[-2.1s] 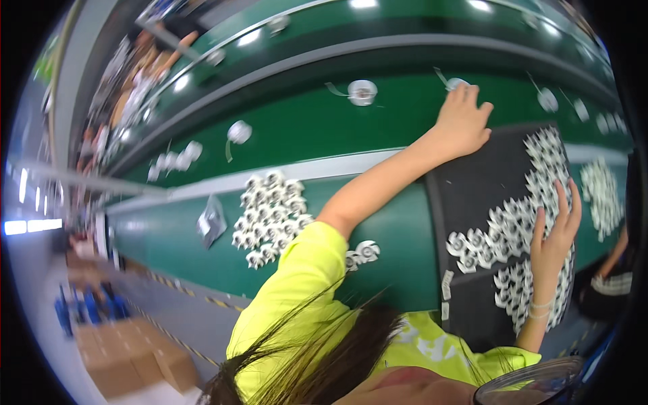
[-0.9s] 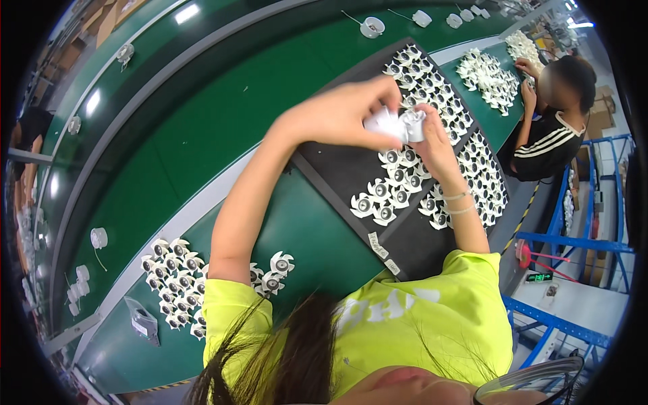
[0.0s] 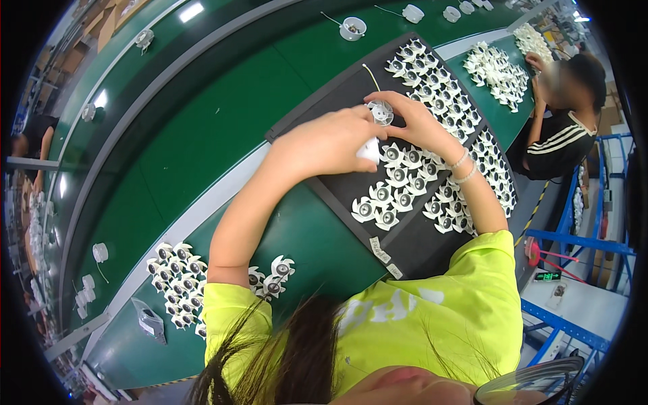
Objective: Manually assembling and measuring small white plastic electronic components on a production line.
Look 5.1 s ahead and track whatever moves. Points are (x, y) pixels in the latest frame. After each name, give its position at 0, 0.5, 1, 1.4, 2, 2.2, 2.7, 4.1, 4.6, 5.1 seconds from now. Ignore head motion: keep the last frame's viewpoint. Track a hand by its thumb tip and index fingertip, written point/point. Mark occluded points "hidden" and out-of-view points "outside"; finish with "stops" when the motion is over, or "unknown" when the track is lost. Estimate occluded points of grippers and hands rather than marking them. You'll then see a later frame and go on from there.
white round fan housing with wire: (370, 151) (348, 93) (394, 152) (382, 142) (346, 101) (301, 65) (159, 193) stops
white round fan housing with wire: (380, 112) (340, 26) (143, 221) stops
white round fan housing with wire: (352, 28) (389, 38) (418, 49) (434, 150) (402, 121) (387, 130) (377, 131) (166, 157) stops
white round fan housing with wire: (412, 13) (412, 13) (412, 13) (412, 13) (412, 13) (412, 13) (358, 25) (380, 145) (369, 144) (315, 86)
white round fan housing with wire: (452, 13) (452, 13) (452, 13) (452, 13) (452, 13) (452, 13) (452, 13) (452, 13) (381, 29) (385, 144)
left hand: (362, 164)/(376, 144) (346, 115)/(344, 90) (383, 164)/(394, 140) (365, 152)/(379, 129) (332, 115)/(339, 86) (299, 83)/(300, 53) (373, 141)/(390, 119) (301, 61)/(308, 32) (361, 147)/(378, 135) (305, 97)/(324, 73)
right hand: (380, 128)/(372, 100) (328, 40)/(318, 20) (407, 51)/(406, 37) (435, 138)/(430, 133) (395, 130)/(405, 116) (383, 145)/(391, 128) (369, 29)/(358, 11) (392, 163)/(379, 128) (383, 29)/(375, 17) (405, 145)/(398, 109)

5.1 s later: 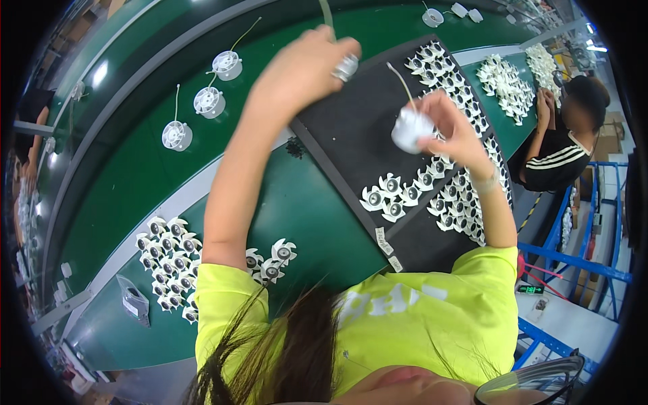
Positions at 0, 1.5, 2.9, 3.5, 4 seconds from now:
white round fan housing with wire: (345, 67) (195, 126) stops
white round fan housing with wire: (412, 131) (392, 159) hidden (265, 106) (265, 106)
white round fan housing with wire: (432, 17) (408, 20) (388, 162) (397, 170) (398, 153)
left hand: (324, 81)/(346, 59) (379, 154)/(390, 144) (338, 81)/(358, 50) (365, 177)/(383, 168) (364, 163)/(388, 157)
right hand: (418, 140)/(415, 104) (406, 31)/(402, 13) (382, 178)/(372, 146) (411, 148)/(404, 138) (400, 253)/(404, 240)

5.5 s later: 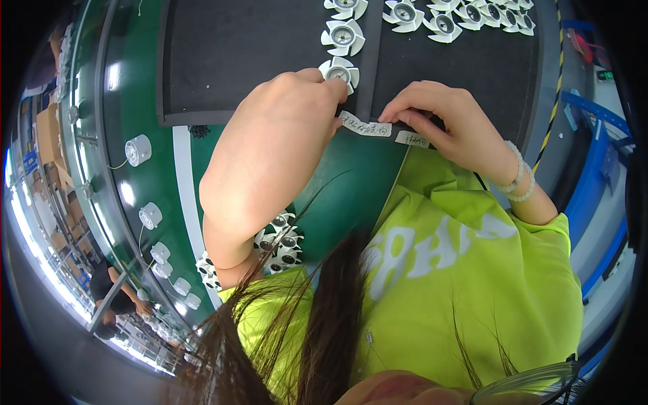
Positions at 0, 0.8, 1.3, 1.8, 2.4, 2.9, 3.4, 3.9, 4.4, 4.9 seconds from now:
white round fan housing with wire: hidden (86, 87) (86, 87) (86, 87) (86, 87) (86, 87) (98, 112) (105, 124) (58, 150) (62, 165)
white round fan housing with wire: hidden hidden hidden hidden hidden (118, 33) (118, 33) hidden outside (165, 4)
white handwritten paper label: (366, 126) (358, 113) (359, 110) (358, 112) (364, 115) (365, 116) (383, 155) stops
left hand: (324, 119)/(326, 105) (312, 102)/(311, 99) (304, 102)/(305, 96) (305, 107)/(306, 103) (307, 117)/(309, 111) (312, 102)/(310, 99) (122, 108)/(111, 103) (122, 109)/(106, 95) (79, 120)/(62, 116) (46, 148)/(48, 133)
right hand: (414, 119)/(393, 118) (416, 100)/(386, 106) (415, 97)/(385, 104) (408, 104)/(385, 105) (386, 121)/(386, 107) (393, 122)/(385, 102) (142, 18)/(101, 58) unknown

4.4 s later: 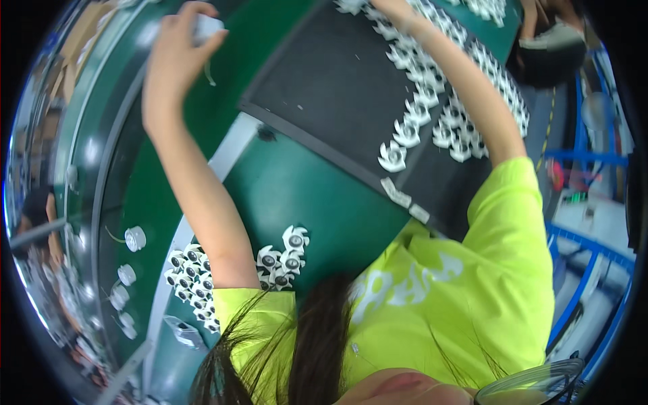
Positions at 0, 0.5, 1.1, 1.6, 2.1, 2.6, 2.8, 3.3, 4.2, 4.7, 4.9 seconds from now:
white round fan housing with wire: (207, 30) (210, 39) (257, 39) (327, 64) (328, 78) (318, 73) (222, 53) (264, 150) stops
white round fan housing with wire: (302, 12) (300, 37) (340, 77) (373, 70) (361, 95) outside (259, 26) (279, 113) stops
left hand: (214, 41)/(206, 22) (200, 18)/(194, 15) (245, 36)/(224, 31) (336, 73)/(327, 57) (326, 88)/(328, 67) (299, 88)/(316, 55) (212, 62)/(219, 20) (208, 60)/(201, 23) (380, 185)/(385, 181) (371, 187)/(381, 183) (365, 190)/(377, 185)
right hand: outside (305, 17)/(315, 45) (327, 78)/(323, 62) (371, 86)/(376, 63) (369, 111)/(355, 81) (286, 22)/(284, 1) (264, 30)/(250, 12) (422, 205)/(421, 197) (411, 205)/(414, 200) (404, 207)/(409, 200) (400, 208)/(405, 202)

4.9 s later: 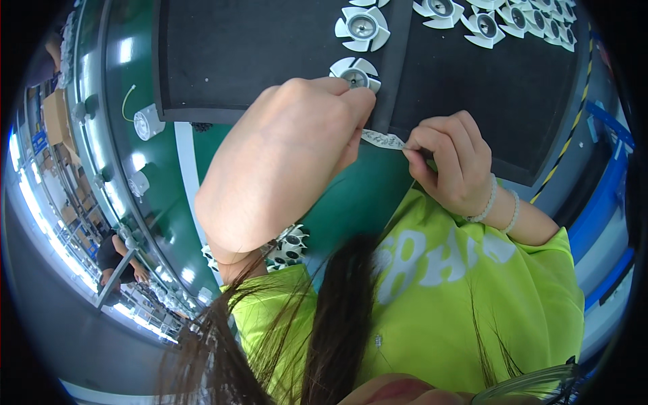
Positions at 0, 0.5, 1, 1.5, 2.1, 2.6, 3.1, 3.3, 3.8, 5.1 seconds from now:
white handwritten paper label: (383, 140) (378, 142) (375, 147) (374, 151) (375, 140) (371, 147) (367, 141) (377, 149) (378, 144) (358, 137)
left hand: (330, 136)/(340, 126) (316, 150)/(336, 133) (313, 159)/(334, 135) (310, 161)/(335, 138) (322, 138)/(329, 127) (324, 135)/(320, 130) (328, 136)/(321, 129) (343, 134)/(336, 131) (346, 126)/(339, 125) (135, 105)/(134, 105)
right hand: (412, 140)/(411, 134) (405, 151)/(404, 147) (402, 158)/(403, 156) (401, 161)/(402, 158) (410, 146)/(408, 137) (405, 141)/(403, 131) (381, 140)/(401, 130) (381, 139)/(402, 129) (383, 136)/(403, 126) outside/(115, 27)

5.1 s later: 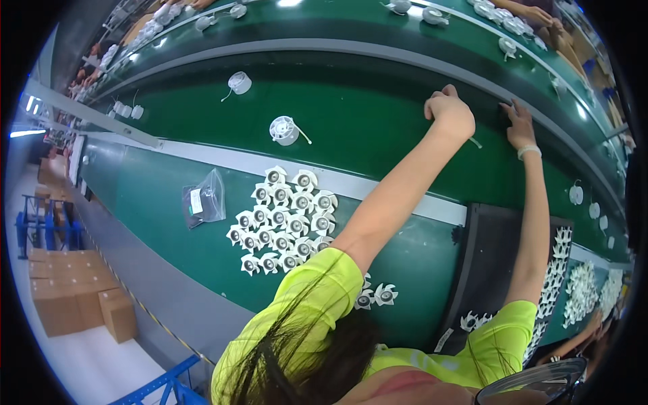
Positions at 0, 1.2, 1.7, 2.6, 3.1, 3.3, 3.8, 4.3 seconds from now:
white round fan housing with wire: hidden (468, 316) (500, 269) (498, 263) (501, 266) (508, 261) (513, 178) (491, 180)
white round fan housing with wire: hidden (531, 293) (497, 319) (549, 199) (516, 179) stops
white round fan housing with wire: hidden hidden hidden (549, 176) (542, 185) (556, 245) (505, 301) (502, 276)
left hand: (449, 123)/(443, 114) (463, 318)/(488, 317) (496, 278)/(514, 266) (489, 269)/(506, 260) (490, 270)/(508, 260) (500, 263)/(519, 253) (512, 187)/(522, 164) (506, 274)/(520, 267)
right hand: (514, 127)/(500, 101) (519, 278)/(513, 270) (470, 331)/(491, 314) (524, 196)/(535, 174) (537, 187)/(540, 170) (556, 247)/(561, 237) (497, 309)/(517, 294) (491, 290)/(509, 267)

